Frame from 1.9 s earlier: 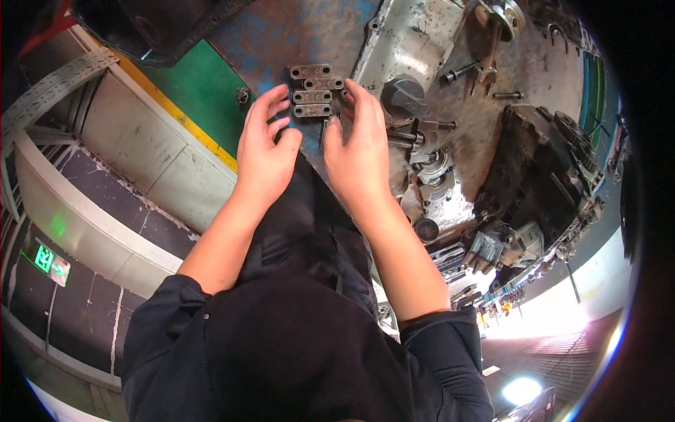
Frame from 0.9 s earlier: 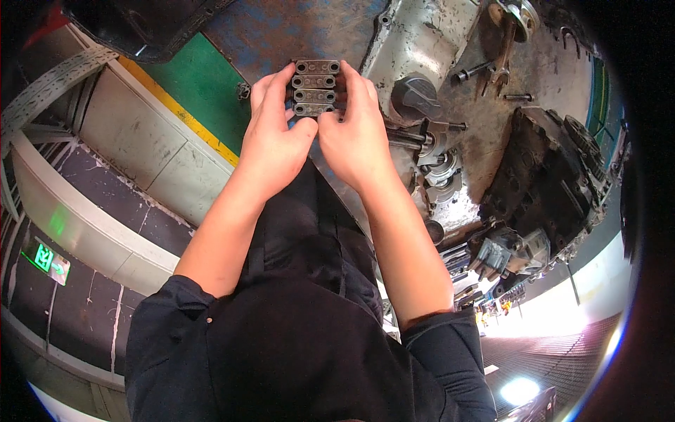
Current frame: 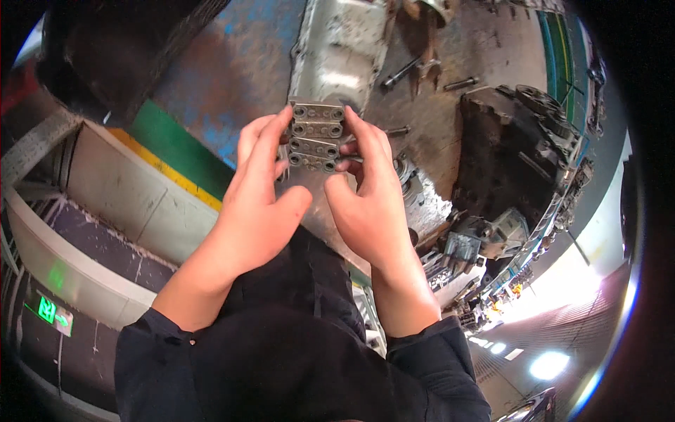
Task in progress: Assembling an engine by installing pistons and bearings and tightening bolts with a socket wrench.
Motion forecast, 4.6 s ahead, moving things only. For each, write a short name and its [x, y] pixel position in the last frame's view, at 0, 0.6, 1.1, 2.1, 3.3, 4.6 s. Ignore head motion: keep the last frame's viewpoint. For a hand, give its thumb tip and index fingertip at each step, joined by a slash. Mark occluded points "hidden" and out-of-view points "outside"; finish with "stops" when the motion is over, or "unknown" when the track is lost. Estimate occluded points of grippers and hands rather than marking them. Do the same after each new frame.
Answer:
small two-hole camshaft cap: [317, 113] [356, 24] stops
small two-hole camshaft cap: [316, 130] [358, 37] stops
small two-hole camshaft cap: [314, 148] [347, 61] [346, 62] [345, 71] [343, 63] [354, 59]
small two-hole camshaft cap: [312, 162] [348, 72] [346, 74] [344, 87] [346, 83] [353, 77]
left hand: [297, 189]/[288, 109] [321, 84]/[319, 32] [323, 85]/[328, 48] [316, 95]/[318, 73] [321, 95]/[318, 75] [330, 72]/[325, 47]
right hand: [338, 171]/[344, 108] [364, 85]/[377, 45] [353, 91]/[367, 56] [365, 100]/[374, 74] [363, 75]/[367, 68] [375, 69]/[377, 56]

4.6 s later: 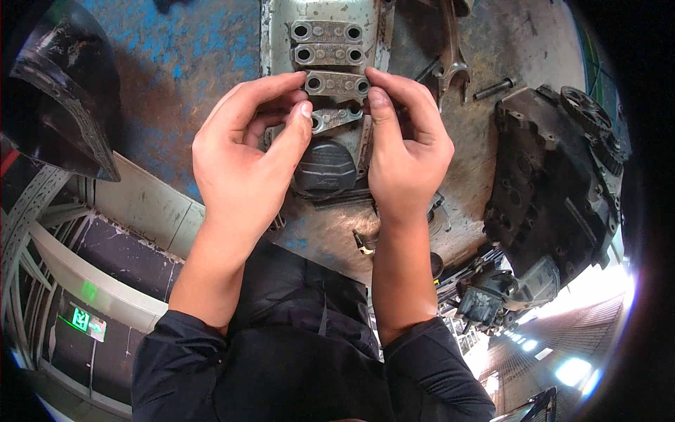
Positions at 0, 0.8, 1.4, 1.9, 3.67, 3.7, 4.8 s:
small two-hole camshaft cap: [336, 84] [329, 85] [329, 85] [331, 87] [428, 368] [438, 369] [454, 330]
left hand: [304, 109]/[294, 73] [292, 103]/[277, 66] [299, 95]/[286, 58] [304, 120]/[295, 79] [419, 354]/[430, 314] [431, 353]/[442, 317] [449, 338]/[455, 325]
right hand: [371, 91]/[372, 72] [368, 102]/[375, 77] [362, 90]/[376, 58] [357, 102]/[367, 76] [410, 385]/[469, 372] [421, 385]/[479, 370] [547, 246]/[561, 239]

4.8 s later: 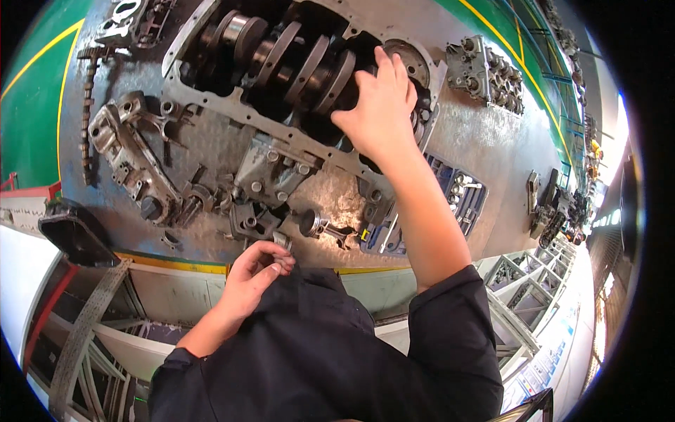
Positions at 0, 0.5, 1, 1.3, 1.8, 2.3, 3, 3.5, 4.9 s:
large arched main bearing cap with bolts: [225, 196] [225, 196] [225, 196] [226, 192] [192, 247] [180, 290] [272, 338] [304, 306] [302, 143]
left hand: [278, 266]/[284, 252] [252, 299]/[245, 252] [213, 241]/[210, 227] [209, 243]/[203, 229] [204, 239]/[208, 216] [196, 253]/[213, 241] [266, 282]/[314, 282] [295, 334]/[292, 281] [287, 183]/[267, 148]
right hand: [347, 109]/[362, 85] [248, 299]/[230, 267] [244, 213]/[234, 168] [243, 208]/[233, 168] [217, 269]/[202, 225] [211, 316]/[193, 262] [279, 333]/[284, 316] [303, 311]/[300, 299] [391, 246]/[386, 238]

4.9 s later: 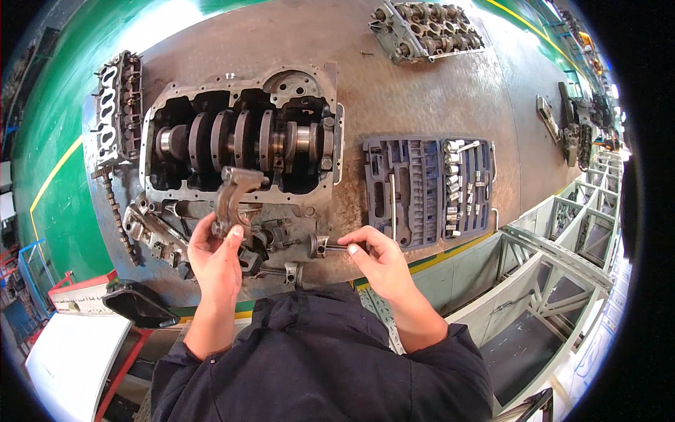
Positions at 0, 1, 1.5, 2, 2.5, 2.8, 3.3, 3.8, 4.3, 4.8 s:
large arched main bearing cap with bolts: [232, 198] [239, 210] [316, 267] [255, 153] [254, 142] [298, 168] [325, 284] [300, 322] [278, 341] [306, 345]
left hand: [237, 228]/[220, 209] [251, 236]/[227, 217] [325, 283]/[321, 254] [295, 287]/[288, 262] [289, 283]/[287, 262] [292, 287]/[291, 268] [316, 305]/[314, 281] [299, 329]/[302, 309] [230, 331]/[230, 316] [223, 296]/[211, 283]
right hand: [348, 249]/[341, 243] [306, 254]/[309, 225] [341, 262]/[337, 252] [293, 158]/[269, 146] [281, 131]/[256, 127] [328, 176]/[306, 168] [352, 279]/[332, 265] [321, 329]/[304, 323] [298, 348]/[286, 343] [323, 355]/[315, 351]

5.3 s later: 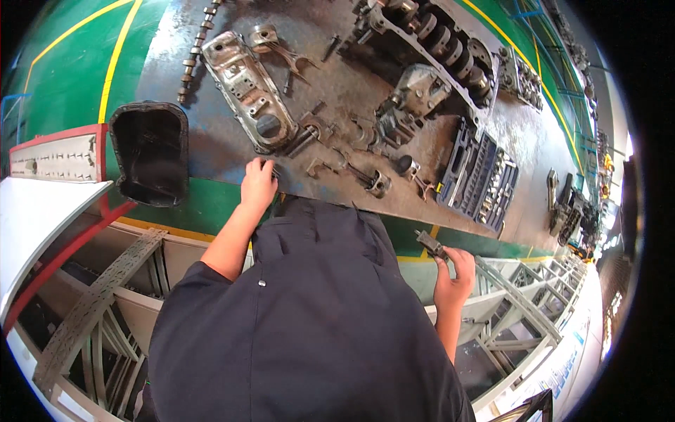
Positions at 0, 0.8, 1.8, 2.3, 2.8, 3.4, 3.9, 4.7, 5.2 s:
small two-hole camshaft cap: [245, 89] hidden [235, 89] [478, 67] [461, 68] [454, 68] [361, 94] [226, 159] [235, 151]
large arched main bearing cap with bolts: [431, 245] [419, 235] [441, 208] [454, 198] [456, 194] [455, 195] [456, 195] [437, 204] [423, 183]
left hand: [273, 181]/[272, 162] [247, 97]/[234, 83] [227, 103]/[219, 93] [467, 77]/[470, 58] [444, 72]/[457, 58] [444, 69]/[453, 59] [444, 77]/[454, 60] [236, 166]/[218, 151] [235, 159]/[224, 140]
right hand: [441, 261]/[447, 251] [427, 250]/[437, 240] [442, 219]/[450, 213] [456, 208]/[462, 202] [460, 205]/[465, 199] [458, 204]/[463, 197] [459, 203]/[464, 196] [444, 214]/[448, 204] [433, 200]/[440, 189]

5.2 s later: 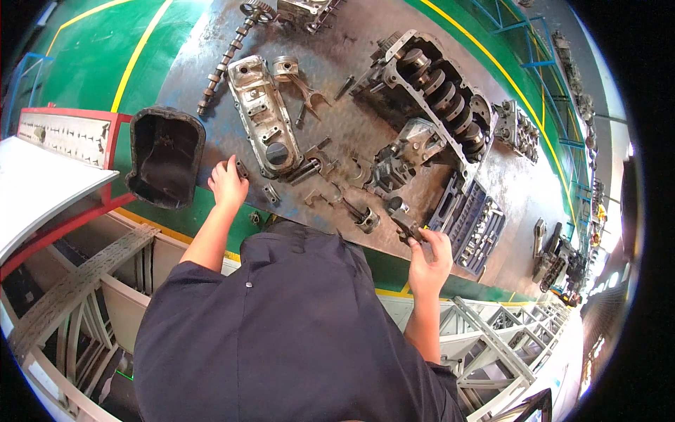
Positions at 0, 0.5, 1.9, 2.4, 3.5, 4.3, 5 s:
large arched main bearing cap with bolts: [407, 226] [340, 235] [339, 258] [350, 261] [364, 264] [395, 271] [411, 273]
left hand: [241, 177]/[234, 158] [343, 195]/[374, 211] [349, 218]/[366, 244] [349, 236]/[356, 237] [361, 273]/[367, 253] [395, 276]/[393, 261] [408, 278]/[408, 255]
right hand: [413, 242]/[421, 233] [360, 251]/[360, 235] [352, 268]/[357, 249] [366, 273]/[367, 255] [375, 278]/[377, 262] [405, 277]/[407, 267] [418, 281]/[422, 272]

